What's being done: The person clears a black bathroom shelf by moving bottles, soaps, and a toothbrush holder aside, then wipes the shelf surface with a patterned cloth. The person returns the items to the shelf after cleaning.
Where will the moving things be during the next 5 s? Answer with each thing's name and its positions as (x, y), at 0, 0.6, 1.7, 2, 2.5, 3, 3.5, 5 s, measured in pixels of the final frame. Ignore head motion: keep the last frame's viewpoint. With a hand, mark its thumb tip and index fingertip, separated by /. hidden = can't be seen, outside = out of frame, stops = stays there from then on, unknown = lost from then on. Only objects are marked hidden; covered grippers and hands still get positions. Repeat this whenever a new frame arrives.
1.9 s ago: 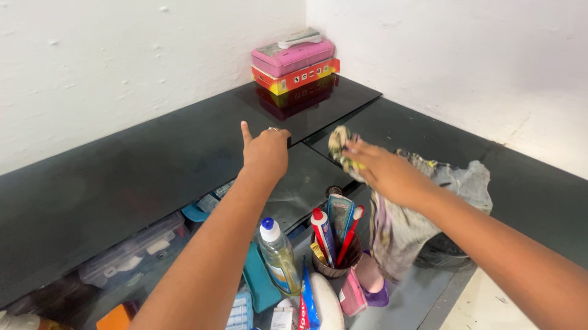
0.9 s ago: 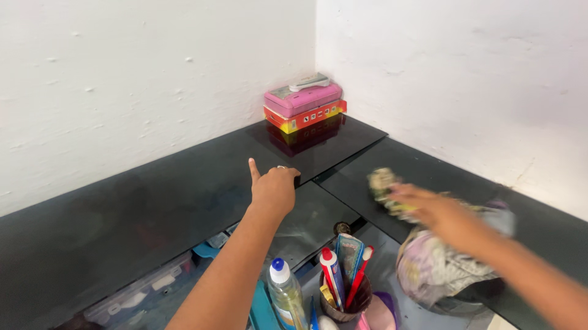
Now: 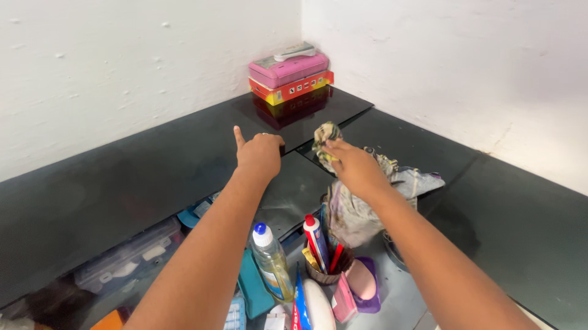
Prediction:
patterned cloth: (363, 191) (379, 206) (381, 206) (392, 199) (370, 188) (452, 210) (525, 266) (428, 199)
left hand: (268, 154)/(281, 145) (269, 157)/(282, 141) (268, 160)/(282, 144) (265, 161)/(280, 146) (268, 164)/(280, 144) (296, 175)/(305, 146) (341, 216)/(359, 184) (380, 190)/(348, 162)
right hand: (334, 161)/(325, 147) (383, 159)/(372, 144) (330, 182)/(333, 149) (362, 158)/(362, 140) (336, 154)/(333, 138) (453, 174)/(452, 153) (550, 239)/(554, 216) (422, 136)/(417, 128)

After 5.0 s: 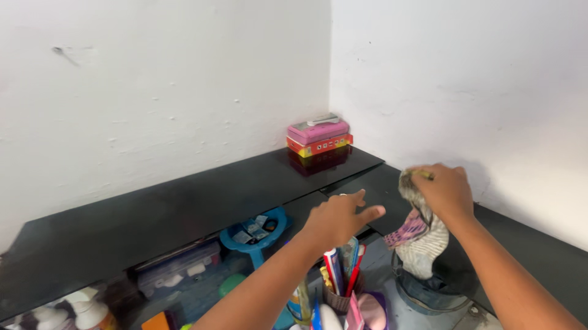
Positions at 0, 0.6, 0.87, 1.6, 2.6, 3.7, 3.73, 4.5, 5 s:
patterned cloth: (423, 229) (401, 235) (403, 225) (407, 229) (406, 216) (444, 231) (447, 232) (537, 311) (510, 283)
left hand: (379, 212)/(358, 195) (363, 203)/(352, 196) (350, 217)/(345, 196) (351, 224)/(343, 214) (351, 222)/(344, 213) (347, 216)/(344, 200) (347, 219)/(346, 199) (377, 267)/(390, 243) (355, 248)/(366, 223)
right hand: (415, 180)/(412, 174) (385, 188)/(381, 180) (388, 189)/(383, 182) (390, 193)/(383, 187) (387, 200)/(379, 189) (445, 220)/(430, 200) (449, 221)/(434, 202) (557, 306)/(526, 272) (503, 255)/(515, 237)

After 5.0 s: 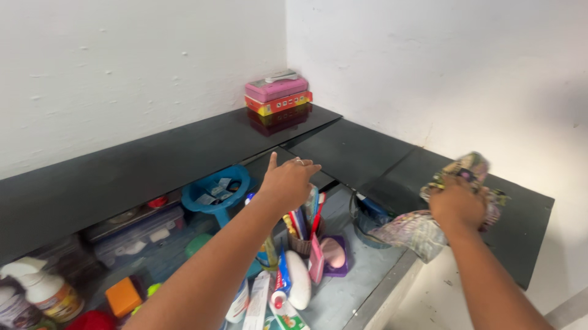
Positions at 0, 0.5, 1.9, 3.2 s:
patterned cloth: (441, 211) (450, 203) (435, 217) (380, 193)
left hand: (308, 188)/(318, 166) (361, 197)/(362, 174) (298, 197)/(306, 171) (281, 164)/(284, 149)
right hand: (436, 188)/(447, 173) (457, 187)/(447, 171) (424, 194)/(416, 185) (365, 175)/(346, 161)

